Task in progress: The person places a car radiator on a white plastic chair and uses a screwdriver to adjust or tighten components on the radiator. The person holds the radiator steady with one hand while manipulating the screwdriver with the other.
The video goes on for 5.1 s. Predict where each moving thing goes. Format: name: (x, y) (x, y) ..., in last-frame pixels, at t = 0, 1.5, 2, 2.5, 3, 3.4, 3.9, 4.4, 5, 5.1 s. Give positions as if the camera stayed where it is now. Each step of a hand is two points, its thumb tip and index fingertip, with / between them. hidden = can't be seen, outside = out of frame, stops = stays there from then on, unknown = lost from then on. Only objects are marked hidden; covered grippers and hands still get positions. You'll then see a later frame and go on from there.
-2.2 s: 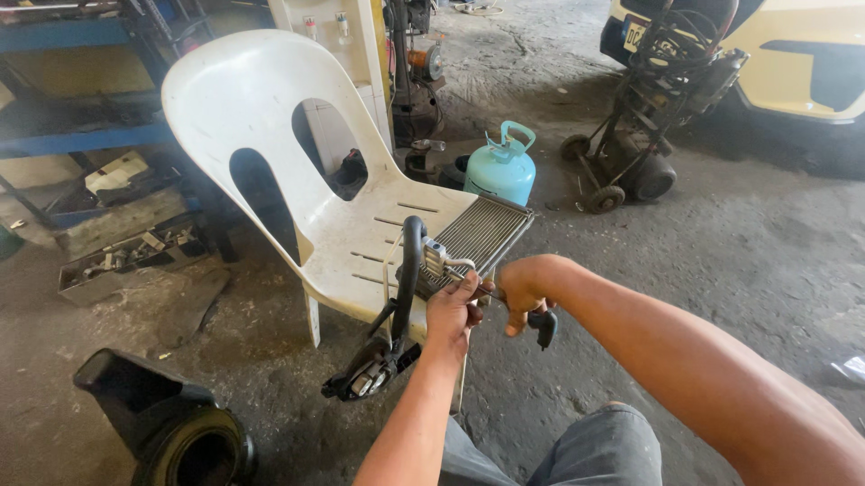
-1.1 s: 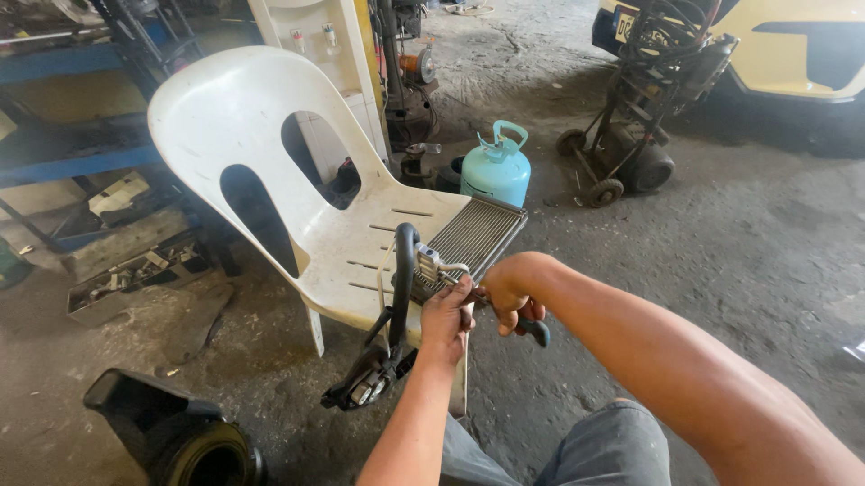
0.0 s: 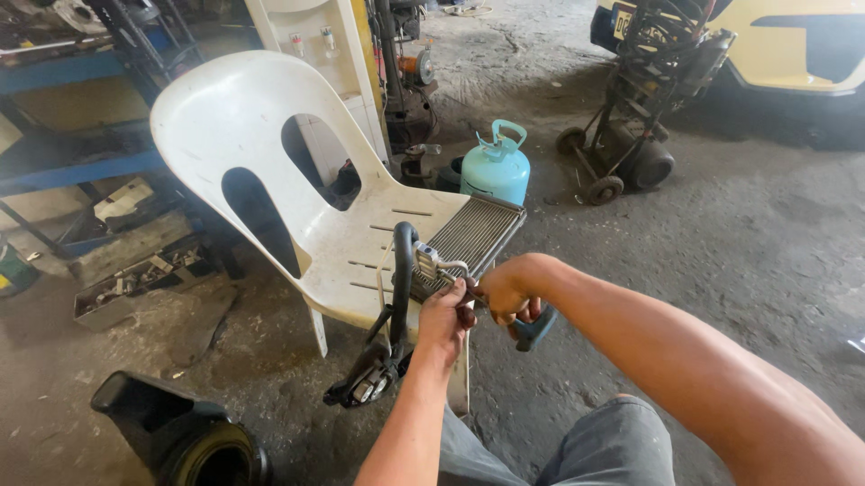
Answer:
teal and black T-handle screwdriver: (518, 321) (498, 348) (468, 344) (470, 332) (479, 311) (486, 328) (482, 323) (481, 319) (463, 315) (460, 326)
left hand: (458, 278)/(469, 286) (421, 281)/(423, 290) (427, 297)/(406, 230) (434, 295)/(409, 239) (433, 295)/(410, 241) (435, 297)/(410, 243) (437, 293)/(410, 241) (430, 272)/(397, 227) (408, 234)/(388, 222) (408, 234)/(386, 222)
right hand: (505, 329)/(496, 320) (488, 353)/(483, 338) (463, 341)/(460, 332) (463, 332)/(459, 325) (475, 307)/(471, 307) (485, 313)/(473, 315) (472, 311)/(466, 308) (507, 297)/(484, 301) (461, 307)/(456, 321) (446, 326)/(450, 328)

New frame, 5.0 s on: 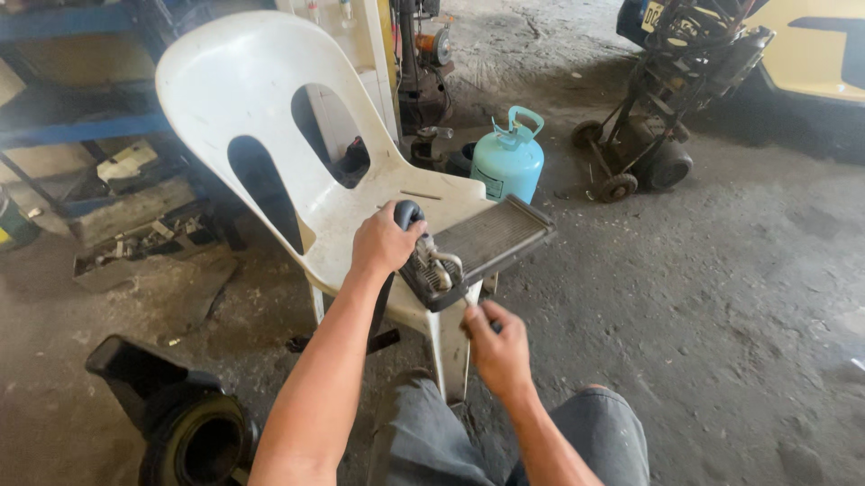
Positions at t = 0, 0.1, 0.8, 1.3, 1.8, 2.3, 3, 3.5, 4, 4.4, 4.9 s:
teal and black T-handle screwdriver: (477, 313) (473, 325) (503, 321) (497, 320) (496, 321) (494, 324) (492, 323) (490, 322) (495, 329) (497, 322) (503, 320)
left hand: (424, 223)/(402, 208) (423, 223)/(400, 209) (477, 304)/(495, 288) (486, 307)/(492, 290) (487, 307)/(492, 287) (485, 306)/(491, 286) (480, 305)/(489, 284) (478, 303)/(487, 283) (472, 300)/(486, 281) stops
right hand: (475, 305)/(469, 319) (459, 324)/(463, 326) (543, 348)/(540, 347) (481, 384)/(486, 357) (482, 393)/(488, 352) (484, 392)/(491, 348) (501, 377)/(513, 323) (499, 372)/(508, 320) (493, 374)/(501, 328) (503, 357)/(510, 317) (502, 359)/(511, 320)

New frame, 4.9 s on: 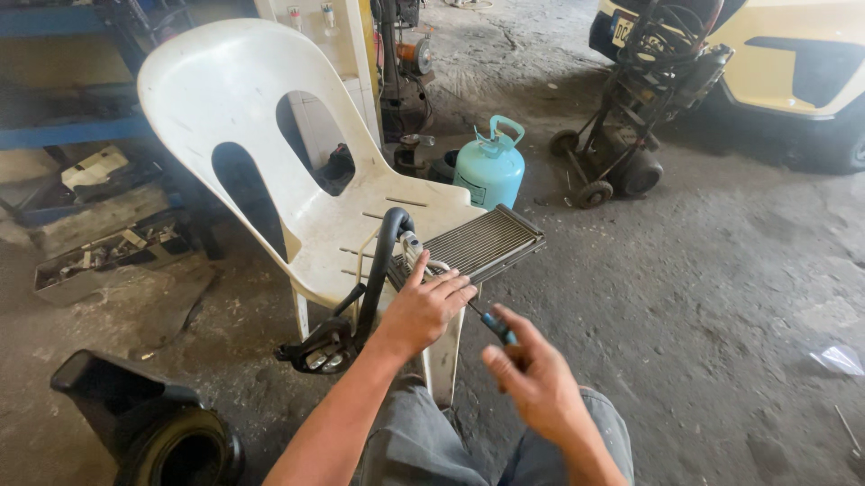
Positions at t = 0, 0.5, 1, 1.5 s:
right hand: (488, 360)/(495, 322) (488, 386)/(494, 334) (493, 409)/(481, 367) (483, 418)/(477, 374)

